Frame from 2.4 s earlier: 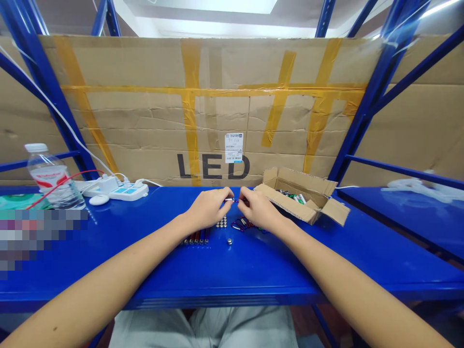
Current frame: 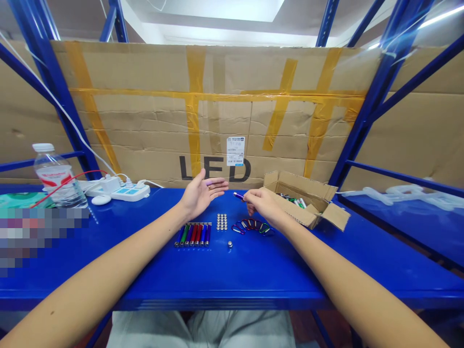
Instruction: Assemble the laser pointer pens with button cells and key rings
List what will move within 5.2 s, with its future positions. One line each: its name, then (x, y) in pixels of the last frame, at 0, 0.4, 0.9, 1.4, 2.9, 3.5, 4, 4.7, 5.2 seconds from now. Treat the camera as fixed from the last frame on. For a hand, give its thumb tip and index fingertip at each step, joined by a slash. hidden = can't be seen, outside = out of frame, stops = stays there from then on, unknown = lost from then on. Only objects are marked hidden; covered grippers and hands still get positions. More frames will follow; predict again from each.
blue laser pointer pen with clip: (240, 196) (235, 199) (235, 201) (236, 203) (233, 204) (232, 205) (233, 205) (233, 202) (234, 200)
right hand: (243, 199)/(245, 204) (240, 202)/(240, 206) (238, 205)/(242, 206) (238, 208)/(235, 213) (234, 207)/(231, 211) (234, 210)/(231, 214) (234, 210)/(230, 214) (235, 208)/(231, 211) (236, 204)/(234, 211)

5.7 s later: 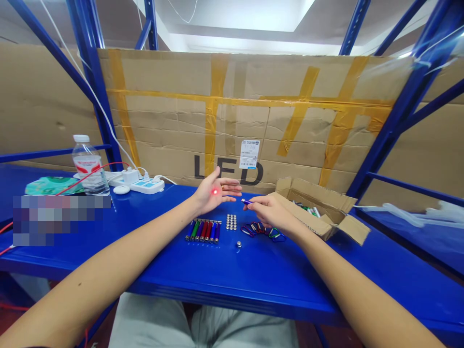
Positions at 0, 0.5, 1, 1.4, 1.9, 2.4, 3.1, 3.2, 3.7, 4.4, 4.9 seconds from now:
blue laser pointer pen with clip: (247, 201) (248, 201) (237, 200) (232, 206) (231, 211) stops
left hand: (219, 166)/(239, 183) (219, 165)/(239, 182) (233, 201)/(234, 198) (226, 206)/(228, 205) (225, 211)/(227, 210) (225, 213)/(227, 210) (223, 208)/(223, 209) (221, 211)/(221, 213) (220, 220)/(220, 220) (219, 212)/(217, 213) (220, 199)/(217, 202)
right hand: (248, 205)/(246, 212) (248, 204)/(245, 211) (236, 205)/(233, 208) (237, 208)/(234, 207) (239, 211)/(236, 212) (239, 211)/(236, 213) (240, 204)/(236, 207) (236, 209)/(232, 212) (225, 231)/(215, 234) (217, 251)/(225, 250) (226, 243)/(227, 243)

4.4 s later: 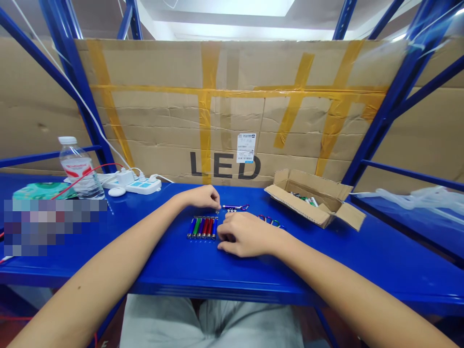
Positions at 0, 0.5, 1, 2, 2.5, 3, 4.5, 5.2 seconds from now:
blue laser pointer pen body: (220, 228) (220, 227) (257, 195) (246, 208) (246, 209) (247, 209) (249, 205) (248, 199)
silver end cap: (240, 238) (240, 238) (240, 238) (240, 204) (243, 206) (244, 207) hidden hidden
left hand: (219, 208)/(217, 209) (219, 195)/(216, 198) (233, 217)/(235, 221) (241, 205)/(242, 205) (243, 207)/(249, 207) (243, 207)/(248, 208) (244, 208)/(250, 210) (246, 200)/(250, 199)
right hand: (220, 247)/(228, 245) (228, 239)/(229, 238) (261, 202)/(255, 198) (254, 216)/(250, 215) (252, 217)/(252, 217) (249, 219)/(252, 220) (253, 208)/(249, 211) (252, 205)/(248, 206)

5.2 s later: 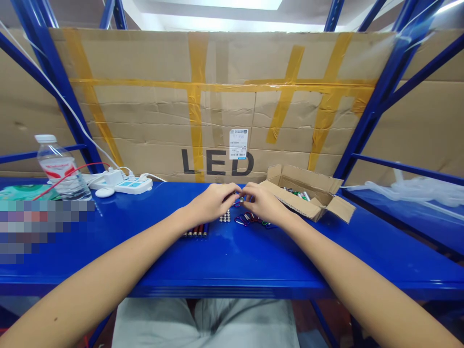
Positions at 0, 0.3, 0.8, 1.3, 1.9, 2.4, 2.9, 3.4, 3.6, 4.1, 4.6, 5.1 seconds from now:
silver end cap: hidden hidden hidden hidden (239, 202) (235, 202) (235, 202) (234, 197) (234, 192) (236, 194) stops
small metal key ring: hidden hidden hidden hidden hidden hidden (211, 207) (232, 196) (232, 192) (234, 194) stops
left hand: (237, 196)/(242, 196) (236, 195)/(236, 194) (238, 198)/(239, 200) (237, 200)/(242, 201) (240, 204)/(236, 205) (228, 191)/(227, 195) (208, 206)/(209, 209) (232, 195)/(233, 197) (232, 193)/(233, 194) (236, 195)/(235, 196) stops
right hand: (245, 201)/(240, 202) (244, 201)/(239, 201) (242, 202)/(238, 203) (239, 204)/(239, 204) (238, 207)/(238, 209) (238, 208)/(235, 206) (238, 205)/(237, 207) (239, 202)/(238, 206) (241, 197)/(235, 193) (240, 198)/(239, 196) stops

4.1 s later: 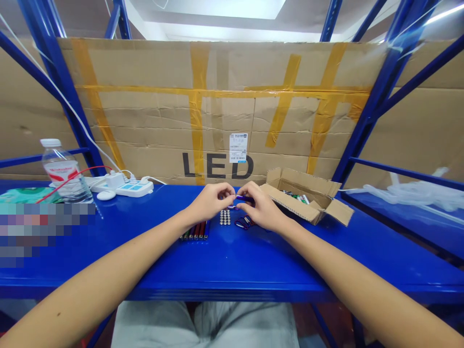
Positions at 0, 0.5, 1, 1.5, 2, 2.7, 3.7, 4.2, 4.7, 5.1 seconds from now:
blue laser pointer pen body: (240, 198) (239, 199) (239, 200) (240, 200) (240, 201) (242, 201) (248, 209) (243, 205) stops
silver end cap: (236, 197) (237, 198) (237, 199) (238, 200) (238, 200) (238, 200) (245, 208) (241, 204) stops
small metal key ring: (234, 197) (235, 198) (235, 199) (237, 200) (236, 201) (236, 200) (243, 206) (239, 203) stops
left hand: (236, 198)/(235, 199) (236, 200)/(236, 202) (236, 200)/(235, 202) (237, 202)/(237, 204) (236, 202)/(235, 203) (237, 201)/(236, 203) (241, 211)/(245, 210) (238, 205)/(241, 206) stops
right hand: (240, 201)/(239, 199) (239, 200)/(239, 205) (239, 200)/(239, 203) (241, 199)/(240, 207) (240, 199)/(241, 208) (238, 204)/(242, 202) (244, 208)/(247, 213) (244, 211)/(246, 207) (240, 204)/(239, 205) (242, 202)/(239, 208)

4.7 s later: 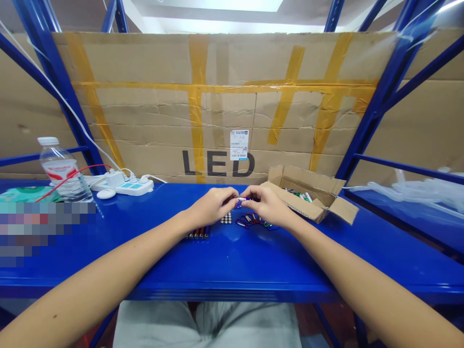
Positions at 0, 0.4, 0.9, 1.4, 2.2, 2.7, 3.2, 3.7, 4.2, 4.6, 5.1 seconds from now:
blue laser pointer pen body: (243, 199) (243, 201) (243, 201) (243, 202) (245, 200) (246, 201) (248, 207) (246, 203) (243, 199) (244, 199) (248, 206)
right hand: (241, 202)/(240, 203) (244, 200)/(240, 206) (243, 201)/(242, 208) (242, 201)/(248, 212) (240, 205)/(247, 201) (240, 201)/(248, 205) (242, 205)/(252, 209) (247, 206)/(249, 207) (243, 202)/(242, 202) (243, 202)/(246, 203) (242, 204)/(252, 212)

